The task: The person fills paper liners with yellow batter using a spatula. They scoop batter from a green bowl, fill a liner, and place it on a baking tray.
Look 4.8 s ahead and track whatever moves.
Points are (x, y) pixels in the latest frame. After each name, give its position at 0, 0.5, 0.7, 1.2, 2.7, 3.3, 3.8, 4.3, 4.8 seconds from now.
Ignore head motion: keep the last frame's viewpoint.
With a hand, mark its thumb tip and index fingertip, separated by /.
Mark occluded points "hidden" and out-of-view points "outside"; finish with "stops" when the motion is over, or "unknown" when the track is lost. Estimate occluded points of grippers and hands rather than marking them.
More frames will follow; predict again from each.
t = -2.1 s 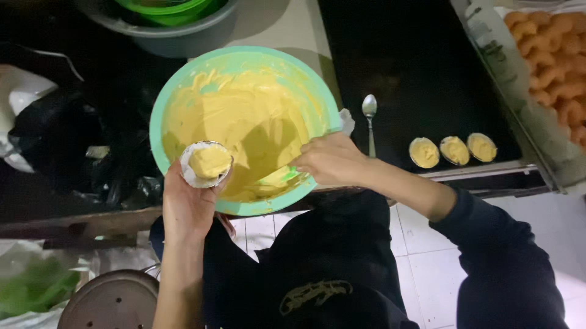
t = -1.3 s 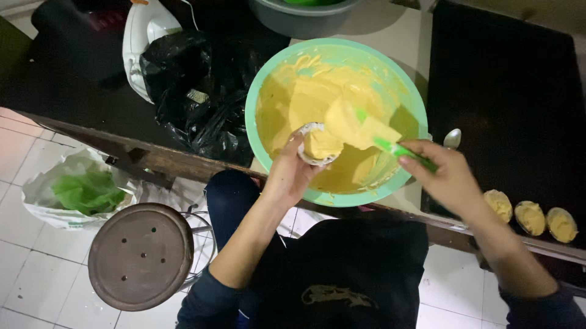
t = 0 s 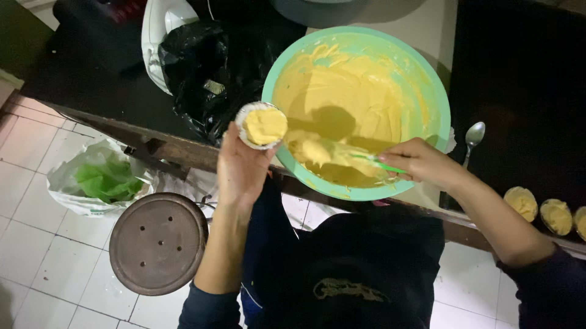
green spatula: (366, 159) (371, 149) (386, 151) (401, 147) stops
small oval baking mold: (262, 125) (322, 142) (315, 137) (356, 173) outside outside stops
metal spoon: (471, 146) (471, 146) (471, 146) (471, 146) (471, 146) (471, 146) (464, 100) (453, 122) (453, 122)
white paper liner: (451, 142) (451, 142) (451, 142) (451, 142) (451, 142) (451, 142) (451, 142) (448, 143) (430, 215)
left hand: (230, 123)/(254, 112) (294, 134)/(319, 129) (293, 129)/(313, 121) (320, 148)/(355, 145) (331, 201)/(359, 202) (331, 219)/(359, 221) (306, 236)/(330, 222) (312, 230)/(334, 218) (391, 249)/(394, 212)
right hand: (381, 155)/(390, 178) (410, 161)/(396, 147) (426, 162)/(419, 149) (358, 213)/(353, 137) (584, 208)/outside (522, 173)/(516, 180) (467, 115)/(464, 115) (444, 143)/(443, 117) (431, 216)/(430, 202)

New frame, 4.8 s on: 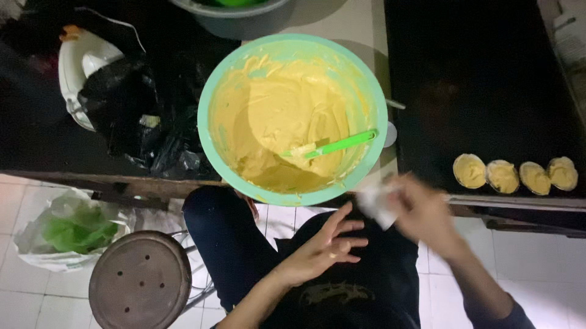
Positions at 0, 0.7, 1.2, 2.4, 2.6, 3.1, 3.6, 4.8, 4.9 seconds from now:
green spatula: (328, 148) (328, 148) (328, 148) (328, 148) (328, 148) (328, 148) (328, 148) (293, 155) (293, 148)
small oval baking mold: hidden hidden hidden hidden (159, 125) (222, 137) (253, 160) (180, 166) (182, 163)
white paper liner: (377, 203) (241, 256) (200, 260) (81, 142) (94, 140) (172, 146) (244, 165) (171, 165) (174, 162)
left hand: (346, 244)/(349, 206) (243, 252)/(254, 236) (212, 256)/(217, 234) (95, 139)/(94, 138) (109, 139)/(110, 138) (189, 136)/(183, 127) (249, 166)/(237, 128) (169, 178)/(162, 160) (171, 176)/(162, 157)
right hand: (388, 200)/(385, 187) (251, 150)/(241, 143) (153, 132)/(150, 127) (165, 145)/(168, 134) (159, 145)/(167, 129) (246, 162)/(234, 153) (292, 186)/(276, 169) (300, 155)/(314, 167) (302, 146)/(308, 160)

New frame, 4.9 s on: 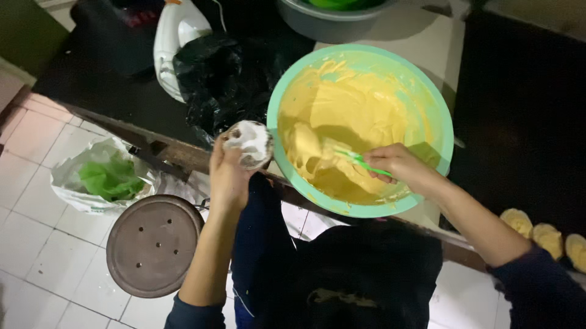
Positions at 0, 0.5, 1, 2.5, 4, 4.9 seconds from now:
green spatula: (355, 159) (408, 133) (409, 153) (354, 175) (388, 175) (379, 162)
small oval baking mold: (248, 145) (335, 139) (342, 136) (271, 137) (304, 126) (319, 141)
white paper liner: (249, 143) (336, 136) (344, 139) (270, 139) (303, 128) (319, 142)
left hand: (236, 154)/(231, 134) (329, 142)/(327, 129) (328, 137)/(328, 122) (249, 128)/(269, 120) (278, 125)/(299, 110) (297, 137)/(317, 125)
right hand: (366, 160)/(367, 175) (425, 157)/(420, 144) (415, 165)/(417, 155) (374, 174)/(369, 173) (411, 192)/(408, 181) (423, 173)/(403, 169)

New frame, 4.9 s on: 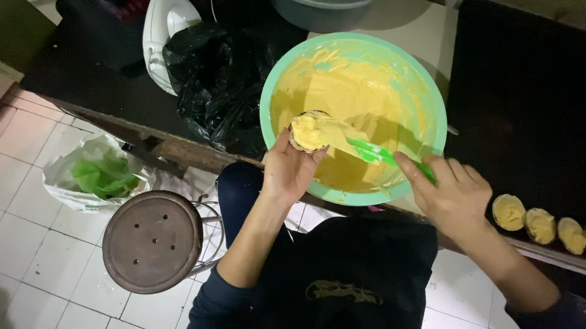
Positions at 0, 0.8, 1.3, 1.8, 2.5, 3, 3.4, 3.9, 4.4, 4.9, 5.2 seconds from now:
green spatula: (372, 152) (382, 160) stops
small oval baking mold: (311, 132) (411, 194) (475, 195) (458, 200) stops
small oval baking mold: (572, 235) (572, 235) (572, 235) (572, 235) (565, 235) (561, 236) (559, 231) (563, 225) (557, 228) (563, 231) (563, 231)
white paper liner: (311, 133) (408, 194) (474, 195) (457, 200) stops
left hand: (288, 127)/(308, 114) (371, 159)/(411, 165) (370, 180)/(407, 180) (335, 177)/(371, 174) (312, 178)/(348, 174) (314, 177)/(350, 174) (315, 177)/(349, 173) (308, 178)/(343, 171) (297, 176)/(333, 168) (293, 177)/(325, 168) (243, 182)/(276, 165)
right hand: (415, 159)/(395, 155) (402, 224)/(391, 152) (464, 210)/(467, 170) (450, 205)/(462, 169) (558, 229)/(547, 200) outside/(560, 219) (558, 239)/(582, 201) (544, 233)/(567, 207) (534, 228)/(563, 214) (453, 171)/(444, 168) (412, 147)/(414, 152)

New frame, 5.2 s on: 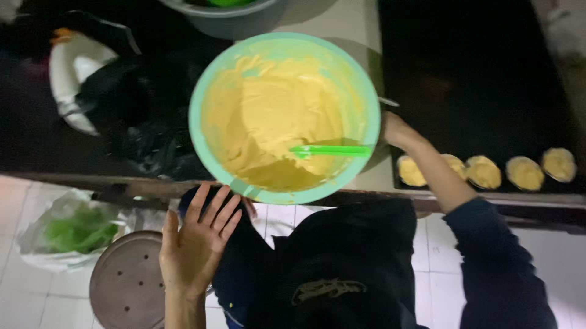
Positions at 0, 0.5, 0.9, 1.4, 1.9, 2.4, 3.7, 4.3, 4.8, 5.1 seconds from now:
green spatula: (328, 151) (328, 151) (328, 151) (328, 151) (328, 151) (328, 151) (287, 147) (308, 121) (317, 133) (314, 137)
small oval baking mold: hidden hidden hidden hidden (242, 169) (289, 199) (187, 224) (221, 169) (269, 131) (258, 130)
white paper liner: hidden hidden hidden (486, 165) (391, 167) (286, 197) (186, 223) (220, 169) (267, 130) (255, 129)
left hand: (170, 210)/(210, 184) (107, 210)/(144, 177) (155, 112)/(158, 113) (152, 128)/(145, 127) (226, 172)/(219, 151) (288, 194)/(291, 176) (187, 229)/(184, 210) (213, 177)/(208, 153) (258, 136)/(259, 116) (253, 138)/(250, 120)
right hand: (364, 128)/(368, 132) (383, 121)/(389, 125) (391, 126)/(393, 119) (511, 174)/(521, 168) (382, 188)/(395, 184) (297, 222)/(293, 215) (319, 138)/(296, 142) (324, 115)/(319, 122) (343, 141)/(343, 132) (369, 134)/(338, 132)

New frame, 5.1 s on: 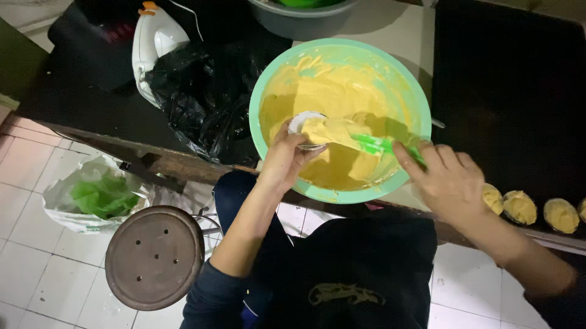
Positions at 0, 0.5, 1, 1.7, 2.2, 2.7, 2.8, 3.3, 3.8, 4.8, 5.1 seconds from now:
green spatula: (374, 144) (342, 168) (344, 158) (404, 157) (383, 153) (382, 155) (401, 149) (356, 172) (366, 147) (378, 155) (378, 155)
small oval baking mold: (309, 131) (256, 141) (255, 148) (308, 147) (328, 141) (313, 135) (303, 132) (276, 132) (286, 152) (383, 199) (483, 155)
white paper liner: (308, 129) (255, 141) (253, 148) (307, 146) (327, 142) (312, 135) (303, 132) (276, 132) (286, 152) (381, 198) (482, 155)
left hand: (305, 137)/(303, 119) (228, 133)/(252, 127) (271, 151)/(248, 135) (325, 165)/(291, 142) (308, 132)/(325, 125) (294, 130)/(312, 120) (287, 131)/(299, 117) (245, 134)/(270, 122) (256, 153)/(278, 140) (354, 183)/(380, 177) (359, 197)/(380, 176)
right hand: (426, 151)/(396, 144) (355, 167)/(361, 176) (361, 162)/(358, 173) (420, 175)/(411, 162) (409, 163)/(401, 152) (433, 177)/(411, 156) (437, 164)/(425, 147) (373, 171)/(370, 172) (390, 161)/(380, 157) (387, 230)/(363, 170) (466, 174)/(482, 135)

